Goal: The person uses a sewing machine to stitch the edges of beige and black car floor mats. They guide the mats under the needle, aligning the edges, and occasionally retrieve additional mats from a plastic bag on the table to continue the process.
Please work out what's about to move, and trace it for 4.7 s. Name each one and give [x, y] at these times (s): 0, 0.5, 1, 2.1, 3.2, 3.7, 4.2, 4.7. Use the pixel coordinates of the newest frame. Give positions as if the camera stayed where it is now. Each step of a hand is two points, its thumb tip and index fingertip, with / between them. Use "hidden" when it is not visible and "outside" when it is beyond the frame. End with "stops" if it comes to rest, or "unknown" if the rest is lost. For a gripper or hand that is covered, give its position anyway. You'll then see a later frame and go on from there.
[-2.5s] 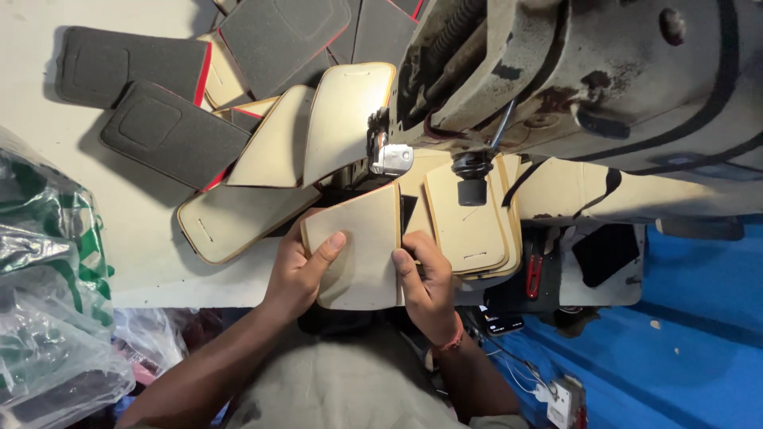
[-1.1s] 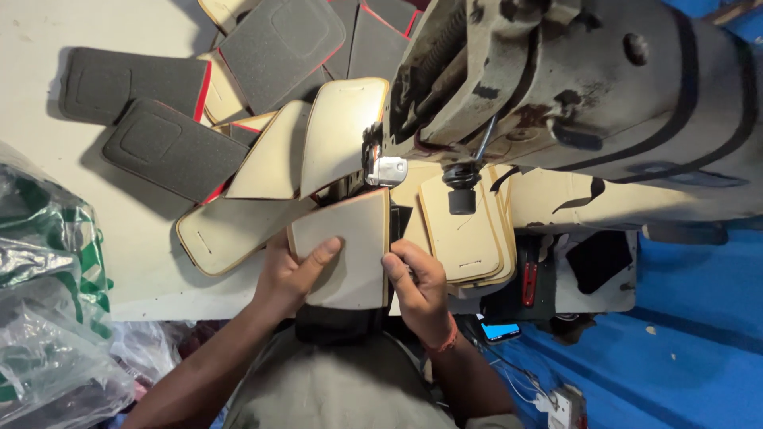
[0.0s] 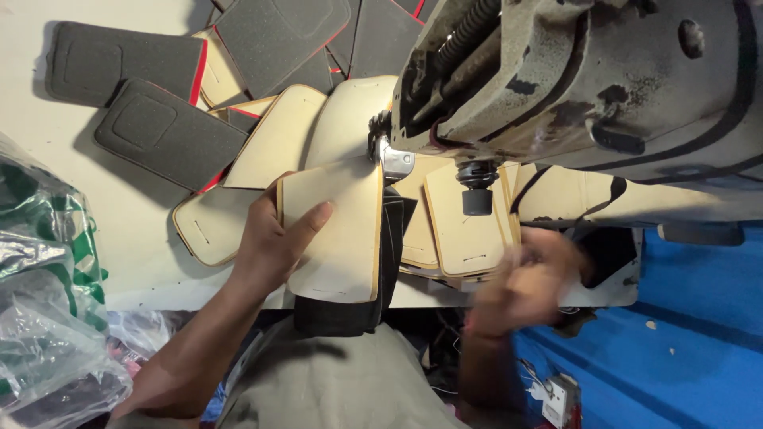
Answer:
beige mat with tan edging: [334, 232] [337, 224] [322, 211] [334, 210] [331, 202] [329, 188] [331, 161] [331, 133]
left hand: [328, 207]/[323, 185] [330, 189]/[330, 166] [314, 182]/[315, 160] [326, 231]/[327, 207] [324, 239]/[325, 210] [327, 240]/[322, 202] [326, 210]/[323, 173] [325, 182]/[328, 150]
right hand: [515, 247]/[529, 234] [609, 220]/[654, 220] [470, 247]/[478, 229] [371, 264]/[361, 260] [375, 269]/[359, 265] [376, 253]/[359, 258] [376, 237]/[359, 232] [376, 210]/[360, 219]

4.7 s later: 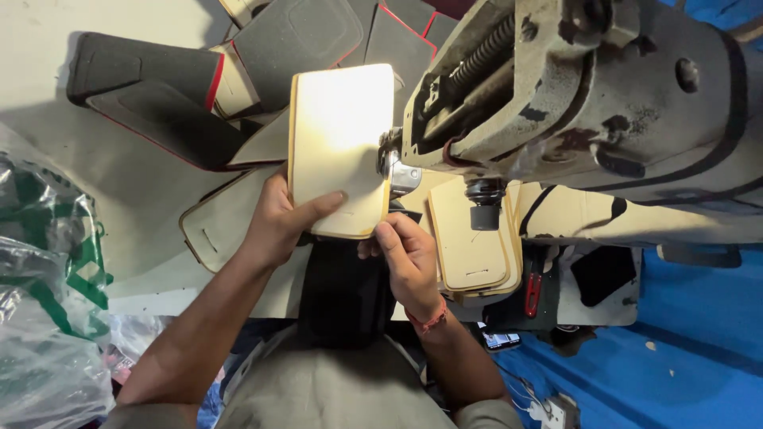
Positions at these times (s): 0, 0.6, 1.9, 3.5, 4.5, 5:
beige mat with tan edging: [341, 151] [340, 132] [297, 187] [313, 167] [318, 210] [344, 219]
left hand: [335, 198]/[337, 167] [333, 184]/[339, 150] [331, 220]/[340, 222] [351, 184]/[356, 181] [346, 207]/[378, 210] [346, 277]/[338, 251]
right hand: [383, 226]/[366, 234] [386, 209]/[371, 217] [356, 277]/[348, 278] [353, 276]/[346, 276] [357, 280]/[359, 256] [370, 290]/[357, 276]

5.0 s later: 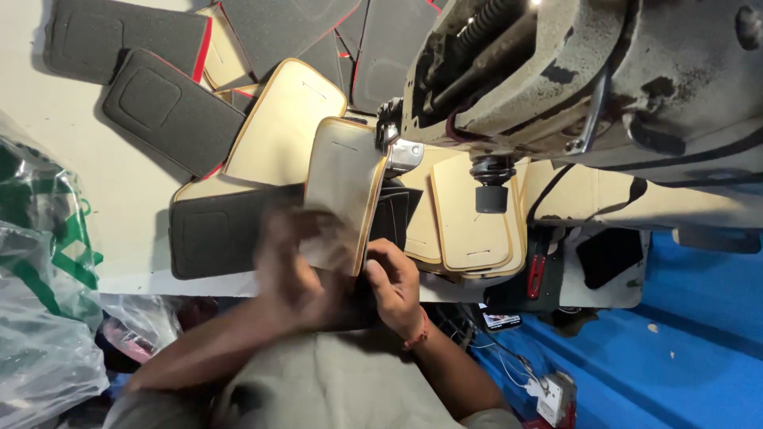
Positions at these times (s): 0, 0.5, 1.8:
beige mat with tan edging: [345, 193] [338, 197] [340, 140]
left hand: [346, 252]/[337, 224] [320, 185]/[289, 134] [329, 163]/[297, 103]
right hand: [371, 267]/[358, 253] [368, 267]/[351, 265] [391, 208]/[375, 209]

